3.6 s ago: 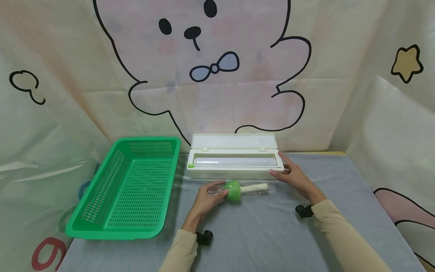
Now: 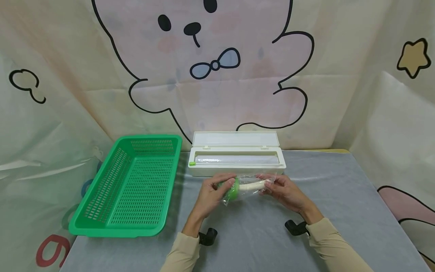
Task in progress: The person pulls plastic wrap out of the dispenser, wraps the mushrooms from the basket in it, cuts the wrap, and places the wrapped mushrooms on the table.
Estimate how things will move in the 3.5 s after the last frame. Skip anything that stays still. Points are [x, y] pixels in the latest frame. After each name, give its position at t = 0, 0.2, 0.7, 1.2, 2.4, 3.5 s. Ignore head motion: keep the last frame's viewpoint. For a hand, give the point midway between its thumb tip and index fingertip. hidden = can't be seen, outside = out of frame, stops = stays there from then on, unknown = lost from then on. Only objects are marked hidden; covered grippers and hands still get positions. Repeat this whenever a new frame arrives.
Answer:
clear plastic wrap sheet: [247, 187] [246, 190] [243, 195] [241, 191] stops
left hand: [238, 178] [236, 177] [238, 187] [233, 177] [234, 184] [234, 190]
right hand: [264, 182] [262, 182] [256, 184] [257, 189] [253, 187] [259, 194]

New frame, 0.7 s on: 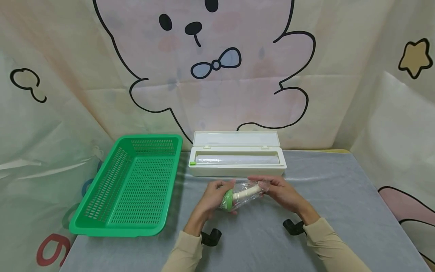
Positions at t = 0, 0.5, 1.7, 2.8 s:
green-capped toy mushroom: [240, 196] [237, 191] [236, 187] [236, 191]
left hand: [238, 187] [234, 177] [234, 184] [235, 190]
right hand: [257, 184] [257, 190] [254, 187] [259, 194]

